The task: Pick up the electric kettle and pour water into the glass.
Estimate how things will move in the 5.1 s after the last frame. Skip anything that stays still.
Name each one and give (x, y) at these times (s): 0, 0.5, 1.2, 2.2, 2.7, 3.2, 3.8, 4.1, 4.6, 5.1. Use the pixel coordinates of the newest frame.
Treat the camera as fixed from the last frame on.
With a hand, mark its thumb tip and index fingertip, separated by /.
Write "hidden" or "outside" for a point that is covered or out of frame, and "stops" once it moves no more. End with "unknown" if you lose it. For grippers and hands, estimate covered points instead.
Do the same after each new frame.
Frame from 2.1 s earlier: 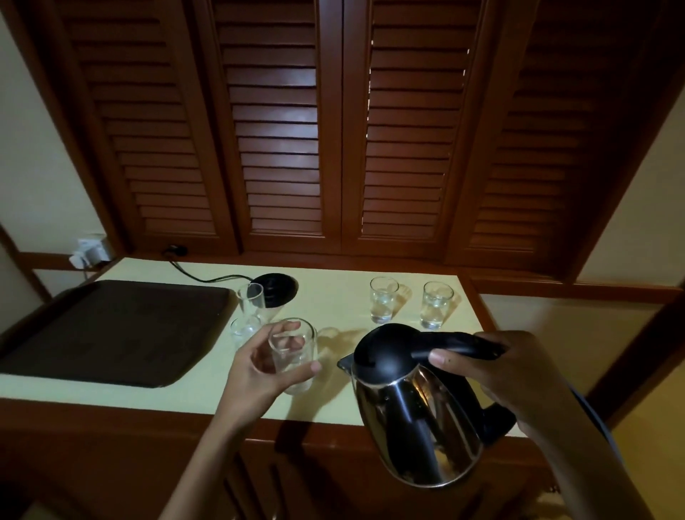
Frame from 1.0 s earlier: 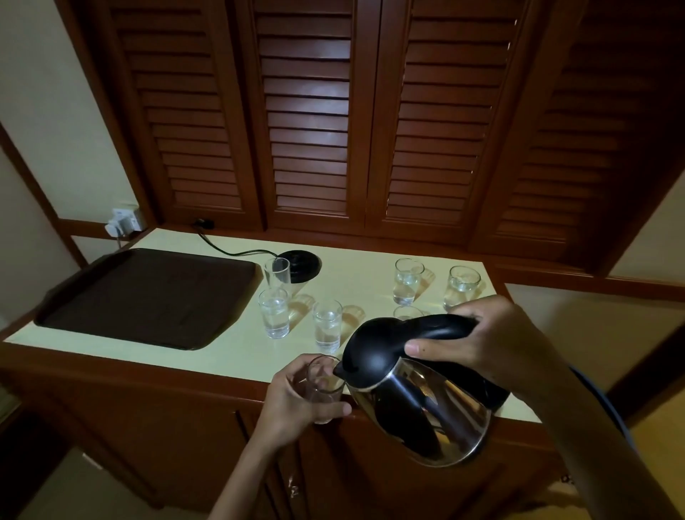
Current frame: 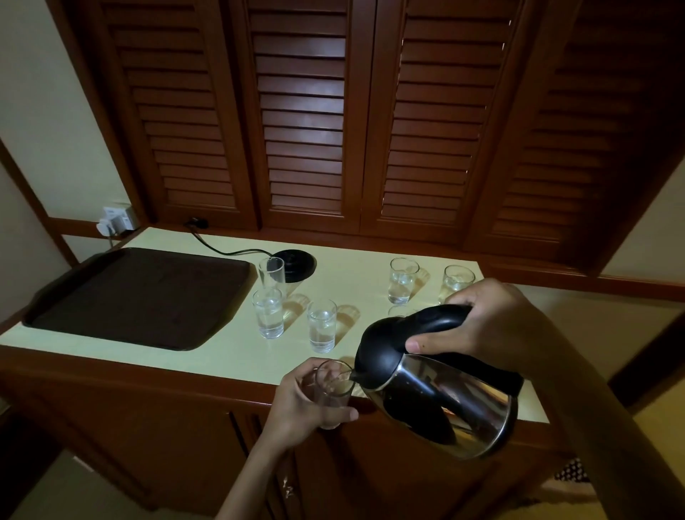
steel electric kettle with black handle: (435, 384) (440, 384) (446, 382) (454, 391) (468, 378) (480, 356) (473, 346) (468, 341) (394, 338) (325, 303)
clear drinking glass: (333, 393) (337, 395) (340, 394) (343, 396) (341, 353) (352, 244) (345, 272) stops
left hand: (352, 419)/(338, 373) (360, 418)/(341, 373) (361, 418)/(344, 373) (364, 419)/(346, 376) (365, 373)/(348, 335) (375, 249)/(355, 231) (361, 282)/(345, 266) (360, 286)/(338, 258) (274, 258)/(270, 242) (277, 292)/(275, 271)
right hand: (403, 345)/(437, 345) (407, 348)/(445, 348) (413, 346)/(445, 346) (424, 353)/(460, 349) (502, 327)/(515, 346) (508, 313)/(520, 332) (493, 303)/(500, 304) (492, 298)/(500, 304) (415, 298)/(433, 307) (348, 268)/(368, 274)

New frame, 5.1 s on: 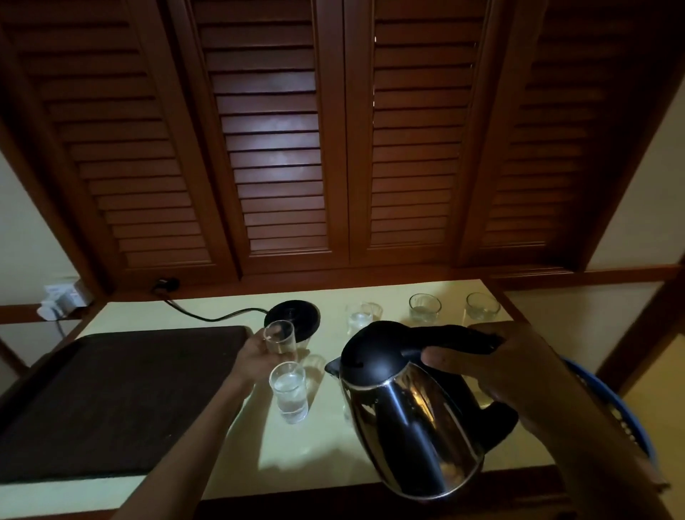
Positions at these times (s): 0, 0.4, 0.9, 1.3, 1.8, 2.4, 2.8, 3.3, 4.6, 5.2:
steel electric kettle with black handle: (411, 410) (398, 408) (351, 394) (311, 400) (290, 405) (294, 400) (288, 402) (289, 404) (319, 399) (322, 402)
clear drinking glass: (281, 344) (275, 327) (251, 349) (231, 399) (222, 420) (229, 427) (225, 431) (228, 432) (246, 432) (249, 434)
left hand: (292, 363)/(284, 338) (293, 331)/(281, 308) (274, 370)/(259, 323) (255, 422)/(240, 371) (247, 440)/(231, 389) (251, 454)/(235, 403) (248, 456)/(231, 406) (249, 459)/(233, 408) (265, 459)/(250, 409) (269, 462)/(251, 411)
right hand: (425, 355)/(460, 364) (417, 351)/(436, 360) (370, 336)/(390, 340) (315, 344)/(337, 337) (263, 362)/(303, 344) (255, 366)/(298, 348) (248, 371)/(286, 344) (244, 375)/(281, 351) (269, 373)/(303, 347) (272, 377)/(305, 350)

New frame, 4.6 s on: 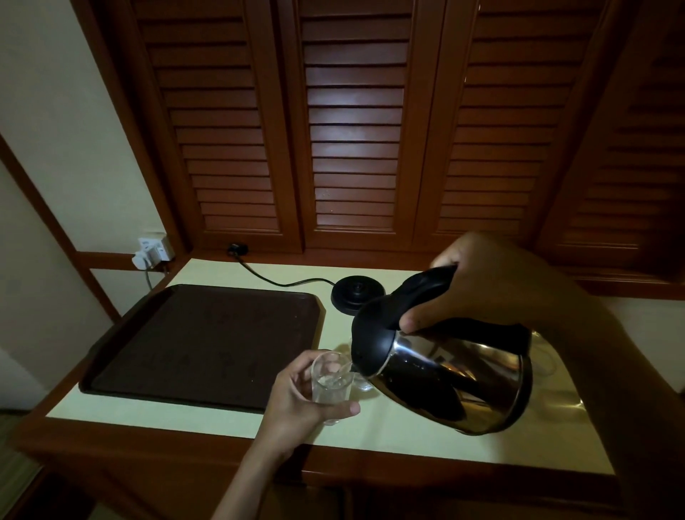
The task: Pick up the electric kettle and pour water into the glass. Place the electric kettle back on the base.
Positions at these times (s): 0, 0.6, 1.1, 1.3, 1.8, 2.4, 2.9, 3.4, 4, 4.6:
steel electric kettle with black handle: (441, 358) (447, 361) (448, 363) (454, 364) (486, 333) (503, 331) (487, 317) (412, 214) (371, 242) (366, 256)
clear drinking glass: (332, 386) (334, 388) (334, 388) (333, 386) (348, 282) (363, 304) (361, 309) stops
left hand: (353, 413)/(338, 366) (357, 416)/(339, 368) (358, 418)/(341, 369) (357, 414)/(340, 365) (368, 298)/(354, 264) (384, 319)/(371, 292) (372, 333)/(356, 284) (400, 130)/(394, 137) (369, 212)/(365, 212) (364, 225)/(360, 224)
right hand: (394, 326)/(421, 308) (400, 330)/(424, 311) (401, 327)/(427, 307) (420, 315)/(446, 305) (523, 278)/(553, 289) (535, 275)/(546, 283) (521, 260)/(535, 269) (438, 172)/(443, 182) (386, 221)/(396, 225) (384, 235)/(392, 237)

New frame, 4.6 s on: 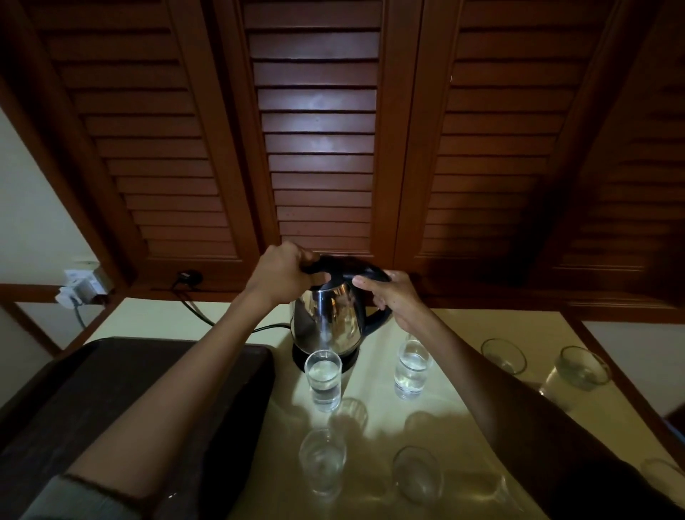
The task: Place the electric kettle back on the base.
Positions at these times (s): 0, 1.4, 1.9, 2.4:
left hand: (325, 274)/(320, 271) (338, 289)/(335, 274) (323, 295)/(321, 265) (319, 294)/(321, 264)
right hand: (352, 282)/(362, 283) (367, 291)/(377, 291) (353, 297)/(368, 303) (350, 302)/(360, 300)

